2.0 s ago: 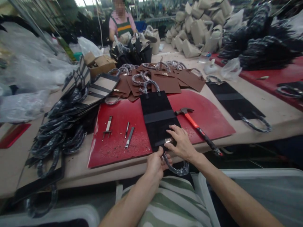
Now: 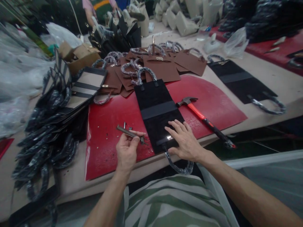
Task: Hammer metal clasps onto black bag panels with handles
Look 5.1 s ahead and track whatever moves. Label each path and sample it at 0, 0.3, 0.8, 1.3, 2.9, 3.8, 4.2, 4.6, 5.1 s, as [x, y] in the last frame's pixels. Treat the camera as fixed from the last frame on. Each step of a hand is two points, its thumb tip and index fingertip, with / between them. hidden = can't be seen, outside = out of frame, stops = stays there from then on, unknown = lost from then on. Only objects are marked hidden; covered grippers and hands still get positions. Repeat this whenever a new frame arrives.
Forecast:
claw hammer with orange handle: [201, 117] [201, 117] [201, 117] [201, 117] [197, 125] [200, 143] [199, 142] [207, 128] [211, 131]
two-pronged metal punch: [130, 133] [141, 135] [143, 135] [144, 136] [154, 138] [158, 135] [157, 137] [156, 136] [154, 140]
left hand: [138, 135]/[135, 132] [148, 137]/[147, 135] [150, 137]/[148, 135] [153, 139]/[152, 135] [157, 143]/[160, 139] [159, 142]/[162, 140] [158, 143]/[161, 141] [159, 142]/[161, 139] [158, 142]/[160, 139]
right hand: [168, 148]/[166, 128] [168, 148]/[166, 128] [168, 149]/[166, 128] [168, 148]/[166, 128] [194, 123]/[194, 125] [219, 152]/[227, 161] [217, 157]/[227, 164] [211, 131]/[213, 140] [189, 143]/[195, 136]

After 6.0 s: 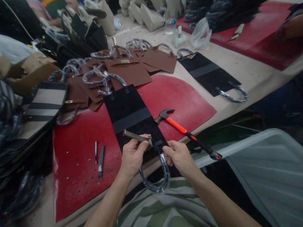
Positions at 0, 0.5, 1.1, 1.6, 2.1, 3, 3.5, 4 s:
claw hammer with orange handle: [184, 131] [184, 131] [184, 131] [184, 131] [184, 131] [180, 134] [238, 137] [202, 154]
two-pronged metal punch: [137, 137] [142, 139] [139, 135] [142, 135] [144, 135] [152, 138] [158, 135] [160, 136]
left hand: [148, 140]/[149, 137] [151, 142]/[153, 138] [148, 139]/[150, 136] [149, 141]/[152, 136] [152, 141]/[155, 137] [159, 144]/[161, 140] [160, 145]/[163, 145] [159, 145]/[162, 145]
right hand: [163, 147]/[164, 151] [165, 147]/[170, 154] [164, 148]/[165, 153] [164, 148]/[165, 151] [165, 149]/[167, 154] [182, 139]/[182, 137] [223, 154]/[224, 158] [212, 158]/[217, 162]

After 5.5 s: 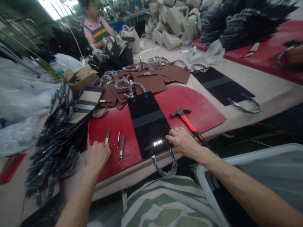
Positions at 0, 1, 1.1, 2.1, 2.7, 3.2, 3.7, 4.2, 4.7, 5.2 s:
flat metal chisel punch: [122, 147] [122, 147] [122, 147] [123, 141] [126, 137] [123, 144] [126, 144] [145, 143] [146, 144] [147, 145]
left hand: [107, 143]/[103, 148] [141, 157]/[150, 152] [142, 157]/[151, 151] [125, 144]/[121, 147] [128, 138]/[126, 138] [129, 144]/[126, 143] [133, 146]/[129, 142] [150, 144]/[148, 141] [151, 144]/[150, 143] [152, 145]/[151, 142]
right hand: [173, 141]/[169, 141] [174, 144]/[164, 143] [173, 144]/[165, 144] [167, 145]/[163, 141] stops

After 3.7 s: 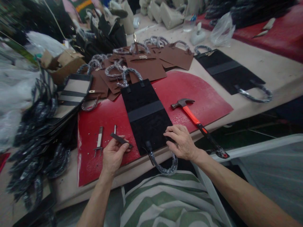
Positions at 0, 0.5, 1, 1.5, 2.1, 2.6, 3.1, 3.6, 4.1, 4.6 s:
claw hammer with orange handle: [196, 122] [196, 122] [196, 122] [196, 122] [195, 121] [216, 115] [187, 119] [176, 121] stops
flat metal chisel punch: [121, 141] [143, 139] [143, 140] [144, 141] [150, 138] [152, 137] [153, 137] [149, 137] [140, 137] [148, 136]
left hand: [128, 143]/[124, 137] [149, 140]/[146, 137] [150, 140]/[148, 138] [150, 141]/[149, 138] [154, 140]/[155, 138] [154, 140]/[156, 139] [154, 140]/[155, 139] [154, 141]/[155, 138] [147, 138]/[147, 135] [155, 139]/[155, 136]
right hand: [168, 142]/[164, 136] [168, 142]/[164, 136] [168, 142]/[164, 136] [168, 141]/[164, 136] [195, 125]/[196, 123] [197, 132]/[201, 140] unknown

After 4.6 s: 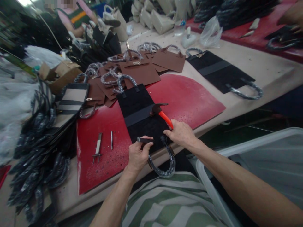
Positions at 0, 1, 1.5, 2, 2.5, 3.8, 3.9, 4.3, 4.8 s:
claw hammer with orange handle: [169, 123] [169, 124] [196, 120] [185, 141] [172, 124] stops
flat metal chisel punch: [144, 140] [147, 141] [151, 138] [152, 139] [153, 140] [118, 142] stops
thin round metal punch: [112, 140] [112, 140] [112, 140] [112, 140] [112, 140] [113, 134] [108, 136] [142, 137] [145, 137]
left hand: [151, 142]/[151, 139] [152, 141]/[153, 139] [154, 141]/[156, 139] [154, 141]/[156, 140] [156, 142]/[157, 141] [113, 135]/[111, 139] [113, 132]/[112, 135] [145, 137]/[145, 136] [147, 139]/[149, 138]
right hand: [166, 130]/[171, 127] [166, 131]/[171, 128] [187, 132]/[191, 138] [192, 150]/[197, 154] [168, 130]/[174, 129] stops

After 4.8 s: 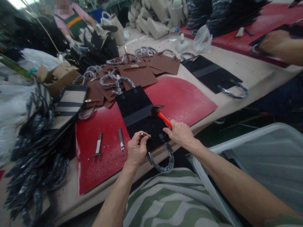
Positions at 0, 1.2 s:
claw hammer with orange handle: [168, 123] [177, 145]
left hand: [146, 136]/[148, 136] [151, 140]/[155, 139]
right hand: [165, 128]/[171, 126] [183, 146]/[187, 150]

